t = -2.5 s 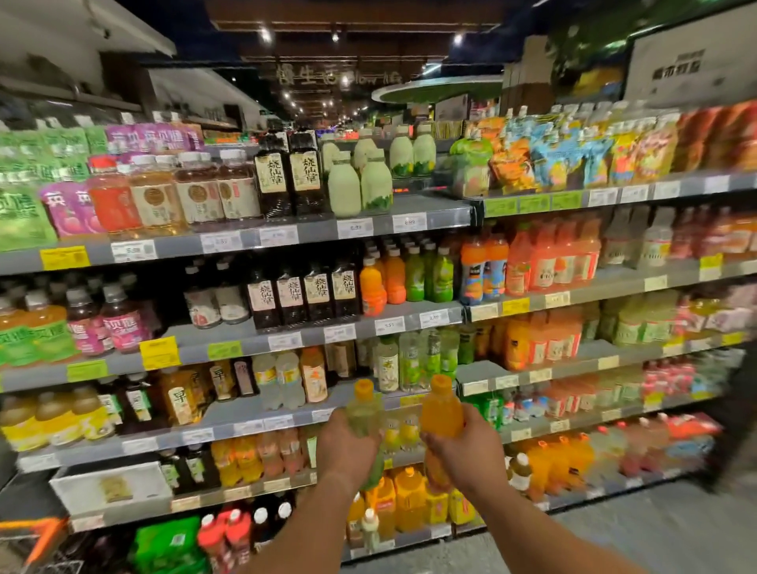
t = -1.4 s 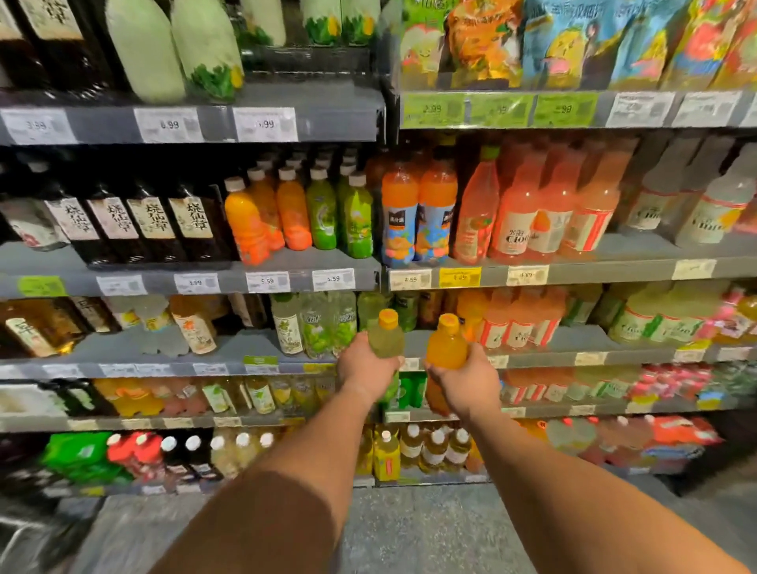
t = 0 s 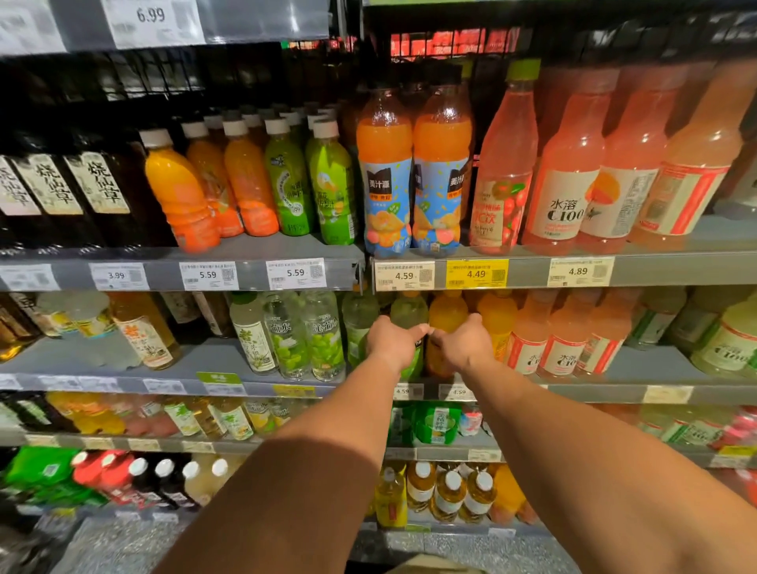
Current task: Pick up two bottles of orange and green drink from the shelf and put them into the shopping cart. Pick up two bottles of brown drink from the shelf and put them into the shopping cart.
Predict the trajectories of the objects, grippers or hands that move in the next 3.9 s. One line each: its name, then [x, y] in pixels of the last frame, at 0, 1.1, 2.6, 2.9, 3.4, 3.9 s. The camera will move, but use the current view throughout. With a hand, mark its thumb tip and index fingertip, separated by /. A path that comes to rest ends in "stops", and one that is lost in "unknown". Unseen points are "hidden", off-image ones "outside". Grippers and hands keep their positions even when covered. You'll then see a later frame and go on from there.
left hand: [427, 322]/[385, 319] [223, 501]/[202, 495] outside outside outside outside
right hand: [428, 326]/[462, 326] [238, 478]/[283, 451] outside outside outside outside

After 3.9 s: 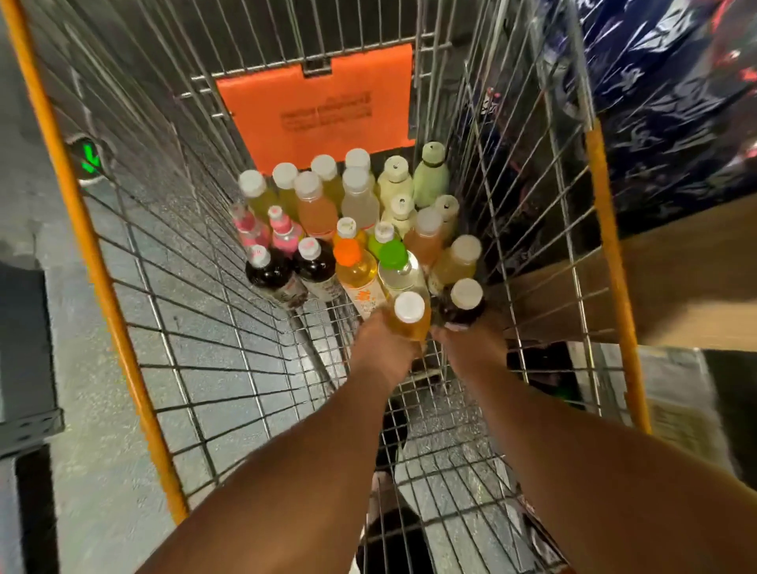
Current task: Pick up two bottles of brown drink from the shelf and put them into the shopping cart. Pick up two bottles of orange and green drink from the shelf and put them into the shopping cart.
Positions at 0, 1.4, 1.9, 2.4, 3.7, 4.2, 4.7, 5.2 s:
amber tea bottle with white cap: [410, 322] hidden hidden hidden outside outside stops
dark tea bottle with white cap: [462, 310] hidden hidden hidden outside outside stops

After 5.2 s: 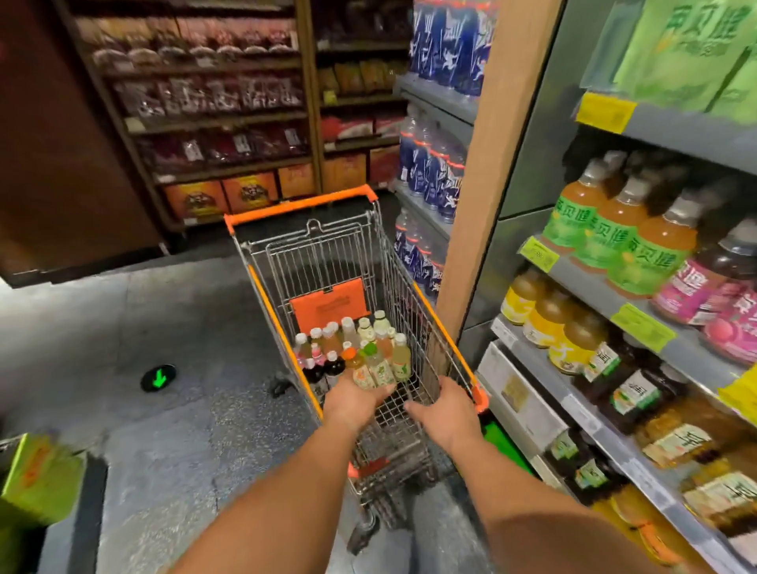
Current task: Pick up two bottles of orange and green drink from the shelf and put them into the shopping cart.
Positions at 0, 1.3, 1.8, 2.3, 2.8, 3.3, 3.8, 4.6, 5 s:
orange-capped tea bottle: [357, 367] [355, 366] [357, 358] [386, 335] [585, 526] outside outside outside outside
green-capped pale tea bottle: [378, 365] [376, 365] [381, 358] [423, 353] outside outside outside outside outside
left hand: [393, 383]/[364, 377] [363, 367]/[357, 371] [368, 356]/[357, 355] [395, 343]/[389, 320] [606, 573]/[602, 520] outside outside outside outside
right hand: [405, 399]/[443, 379] [372, 371]/[377, 363] [370, 357]/[382, 351] [399, 338]/[419, 347] outside unknown

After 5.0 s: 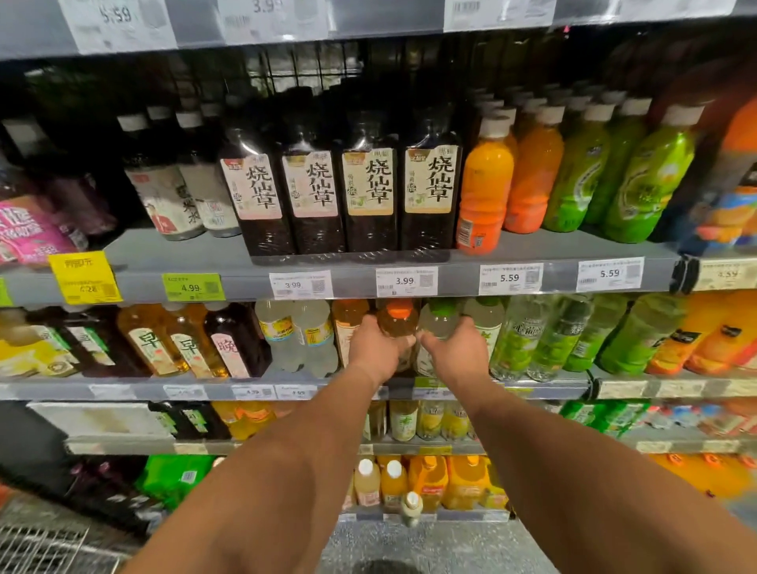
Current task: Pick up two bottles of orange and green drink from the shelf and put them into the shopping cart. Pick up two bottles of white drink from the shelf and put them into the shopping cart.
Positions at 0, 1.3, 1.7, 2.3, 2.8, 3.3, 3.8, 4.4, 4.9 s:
left hand: [414, 336]/[390, 328] [259, 439]/[240, 432] outside outside outside outside outside outside outside
right hand: [422, 331]/[454, 329] [313, 420]/[340, 393] outside outside outside outside outside outside outside

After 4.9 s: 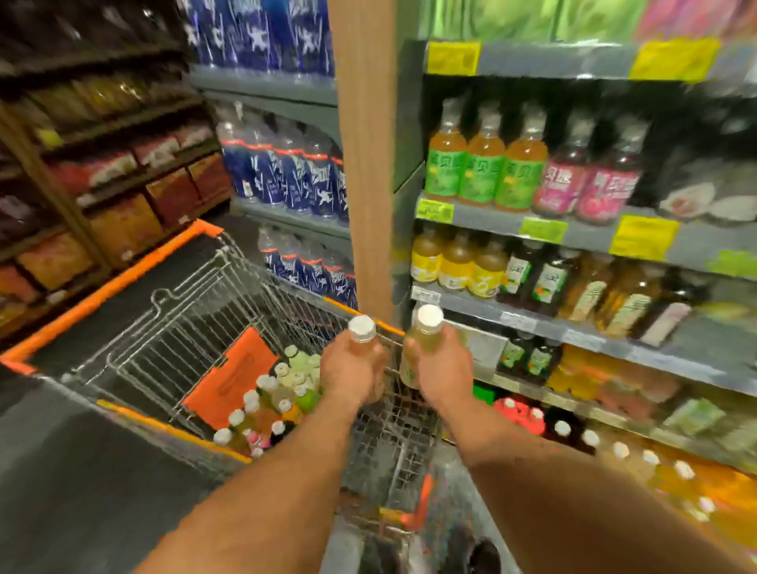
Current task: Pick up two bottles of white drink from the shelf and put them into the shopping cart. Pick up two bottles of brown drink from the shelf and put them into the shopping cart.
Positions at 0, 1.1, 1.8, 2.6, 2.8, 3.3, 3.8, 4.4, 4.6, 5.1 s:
peach-colored C100 bottle: [364, 355] outside outside outside outside outside outside outside stops
pale yellow-green C100 bottle: [422, 346] hidden hidden outside outside outside outside outside outside hidden

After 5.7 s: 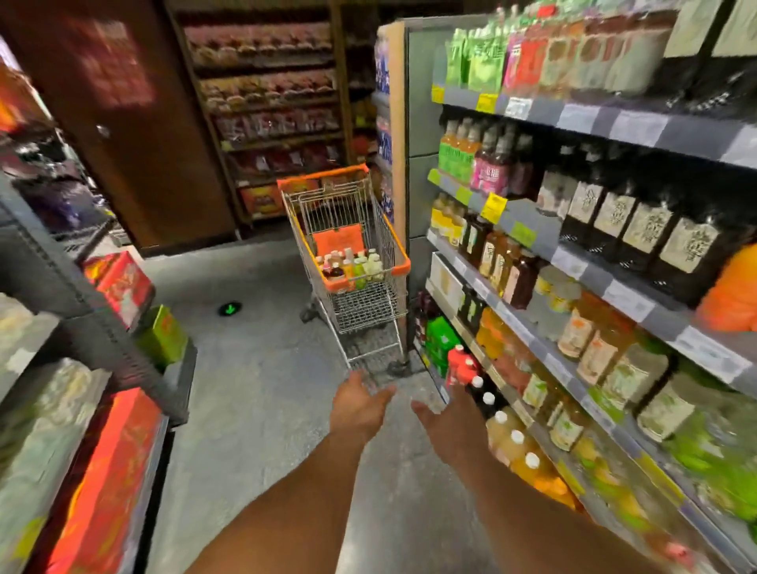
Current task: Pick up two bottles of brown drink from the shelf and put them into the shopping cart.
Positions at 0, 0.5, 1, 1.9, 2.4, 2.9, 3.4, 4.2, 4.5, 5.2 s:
dark plum drink bottle: hidden [325, 280] [325, 280] [325, 280] [323, 279] [325, 281] [333, 279] [324, 215] [324, 170] [358, 155]
dark plum drink bottle: hidden [338, 278] [338, 278] [338, 278] [337, 277] [340, 280] [348, 286] [345, 220] [343, 176] [373, 169]
left hand: [392, 386]/[363, 374] [368, 294]/[348, 294] [348, 241]/[330, 243] [331, 261]/[324, 268] [331, 274]/[318, 280] [332, 275]/[318, 280] [342, 275]/[331, 278] [333, 210]/[328, 214] [332, 160]/[331, 166] [360, 133]/[373, 149]
right hand: [415, 398]/[450, 385] [381, 304]/[401, 299] [357, 249]/[373, 249] [336, 261]/[349, 262] [331, 274]/[340, 268] [331, 273]/[339, 270] [341, 282]/[349, 278] [333, 214]/[345, 211] [330, 165]/[348, 165] [359, 147]/[383, 146]

